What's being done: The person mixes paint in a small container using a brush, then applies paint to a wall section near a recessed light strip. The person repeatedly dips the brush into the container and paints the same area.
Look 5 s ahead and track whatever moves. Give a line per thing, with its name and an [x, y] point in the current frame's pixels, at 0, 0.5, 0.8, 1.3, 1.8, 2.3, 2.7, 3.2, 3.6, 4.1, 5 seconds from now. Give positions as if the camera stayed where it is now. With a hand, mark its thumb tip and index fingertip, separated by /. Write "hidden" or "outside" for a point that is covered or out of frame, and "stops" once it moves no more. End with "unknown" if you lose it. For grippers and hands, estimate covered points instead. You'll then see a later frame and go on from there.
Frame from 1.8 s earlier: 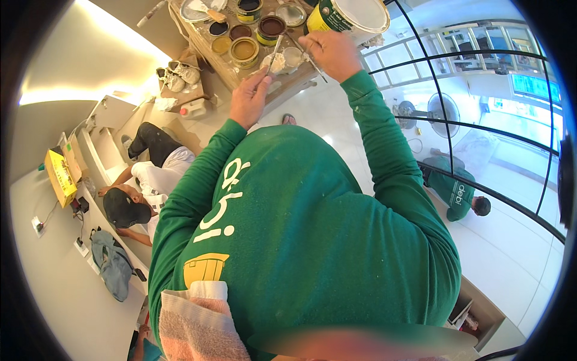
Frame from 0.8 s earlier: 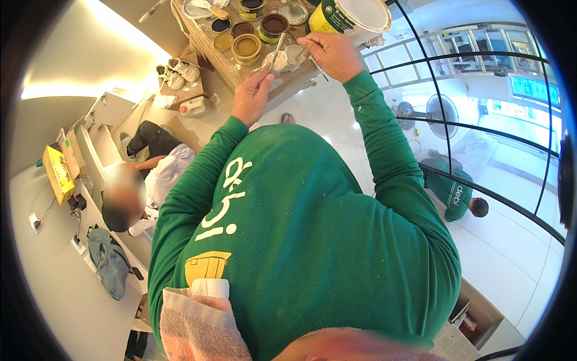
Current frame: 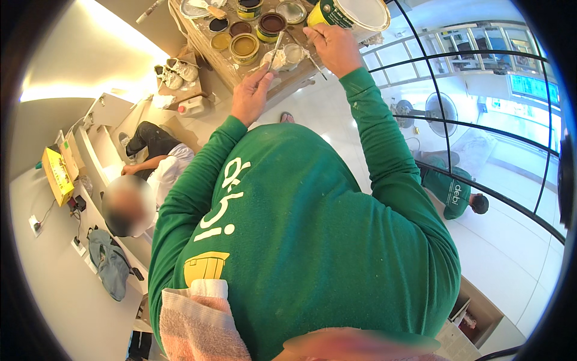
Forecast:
thin dark-handled paintbrush: [307, 38] [305, 49] [295, 43] [299, 47] [299, 43] [301, 42] [300, 50] [299, 48] [303, 49] [332, 36] [402, 15]
thin white-tipped stirring stick: [275, 51] [275, 52] [275, 52] [276, 52] [276, 52] [276, 51] [275, 51] [277, 52] [277, 51] [264, 41] hidden
left hand: [270, 76]/[272, 71] [270, 77]/[268, 66] [270, 78]/[272, 71] [271, 77]/[272, 69] [271, 77]/[272, 71] [270, 76]/[274, 73] [270, 76]/[274, 74] [271, 77]/[274, 74] [270, 76]/[275, 73] [262, 71]/[270, 76] [312, 7]/[307, 3]
right hand: [304, 34]/[308, 36] [301, 36]/[308, 38] [298, 38]/[302, 39] [300, 38]/[304, 39] [300, 35]/[305, 39] [302, 37]/[306, 39] [299, 38]/[304, 38] [300, 37]/[305, 38] [301, 36]/[307, 40] [308, 51]/[311, 34] [399, 9]/outside

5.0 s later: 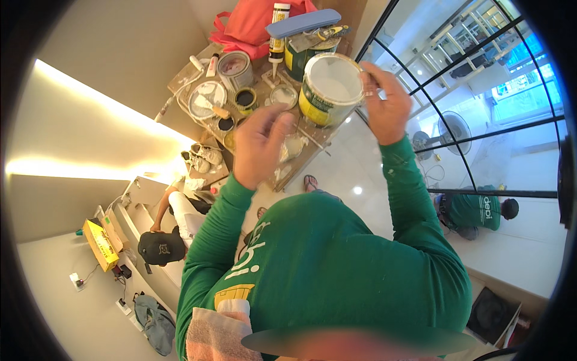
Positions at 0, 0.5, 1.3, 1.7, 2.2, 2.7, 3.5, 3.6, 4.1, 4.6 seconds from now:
thin dark-handled paintbrush: [368, 84] [413, 66] [412, 75] [351, 75] [249, 188] [224, 201] [229, 190] [229, 188] [231, 183] [242, 171]
white and yellow sealant tube: [279, 34] [274, 32] [216, 8] [138, 111] [208, 218] [215, 209] [223, 192] [225, 190] [226, 188] [231, 187]
left hand: [289, 116]/[286, 106] [277, 16]/[261, 21] outside [134, 85]/[116, 82] [225, 210]/[205, 200] [226, 207]/[209, 191] [236, 194]/[220, 173] [238, 192]/[222, 172] [239, 188]/[223, 170] [243, 186]/[225, 170]
right hand: [364, 79]/[365, 64] [428, 73]/[426, 67] [439, 82]/[434, 75] [409, 84]/[393, 69] [275, 179]/[264, 170] [226, 206]/[220, 200] [239, 195]/[234, 189] [243, 192]/[241, 186] [244, 188]/[237, 180] [245, 178]/[242, 167]

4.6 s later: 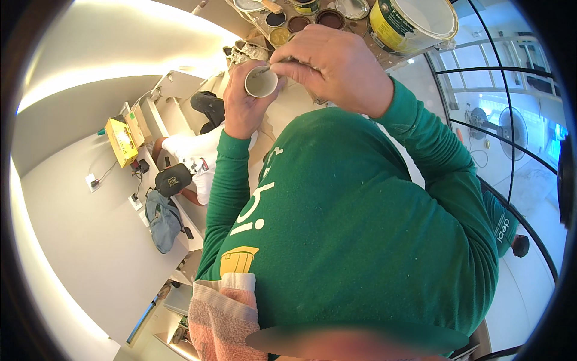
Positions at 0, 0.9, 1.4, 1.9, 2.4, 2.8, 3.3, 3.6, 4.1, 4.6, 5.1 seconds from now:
thin dark-handled paintbrush: [278, 65] [281, 71] [284, 86] [313, 65] [310, 72] [409, 25] [490, 57] [497, 67] [480, 54] [460, 44] [457, 41]
white and yellow sealant tube: [261, 83] [263, 81] [269, 81] [275, 83] [284, 71] [302, 29] hidden outside outside stops
left hand: [279, 85]/[261, 64] [281, 86]/[263, 62] [284, 88]/[269, 63] [293, 86]/[276, 65] [298, 78]/[284, 52] [317, 43]/[303, 10] unknown
right hand: [280, 74]/[279, 60] [277, 79]/[279, 68] [294, 94]/[289, 82] [330, 66]/[329, 55] [314, 79]/[318, 68] [438, 37]/[428, 28] [517, 99]/[509, 86] [520, 106]/[514, 94] [496, 70]/[489, 66] [467, 47]/[465, 48] [461, 42]/[458, 41]

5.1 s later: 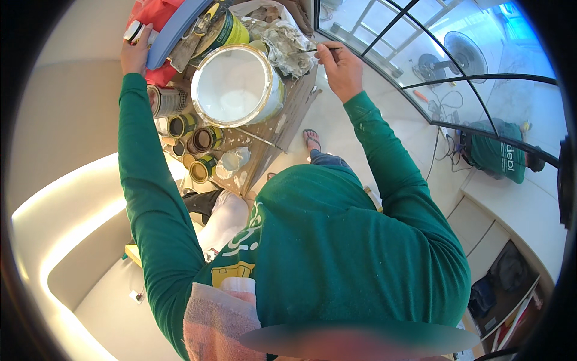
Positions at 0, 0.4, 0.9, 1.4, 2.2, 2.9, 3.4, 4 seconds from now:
thin dark-handled paintbrush: [317, 50] [315, 75] [313, 67] [337, 66] [322, 70] [280, 121] [247, 164] [235, 137]
left hand: [152, 25]/[140, 31] [127, 34]/[111, 44] [130, 121]/[108, 112] [177, 167]/[160, 155] [190, 187]/[174, 175] [193, 216]/[182, 207] [212, 201]/[197, 195] [230, 202]/[216, 193]
right hand: [321, 48]/[319, 47] [313, 78]/[311, 72] [318, 75]/[317, 69] [340, 62]/[337, 63] [326, 83]/[324, 75] [398, 89]/[389, 80] [243, 171]/[246, 157] [228, 147]/[244, 136]

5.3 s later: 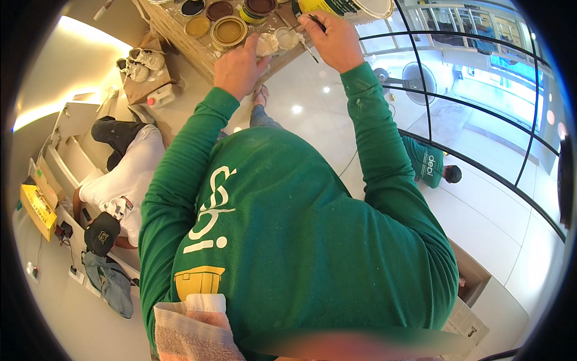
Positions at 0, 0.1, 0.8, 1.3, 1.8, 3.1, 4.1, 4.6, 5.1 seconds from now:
thin dark-handled paintbrush: [308, 23] [304, 27] [297, 32] [295, 28] [298, 20] [291, 33] stops
right hand: [300, 23]/[304, 24] [298, 24]/[301, 24] [295, 28]/[293, 24] [295, 24]/[294, 20] [294, 21]/[295, 20] [288, 32]/[290, 32] [291, 32]/[293, 28] stops

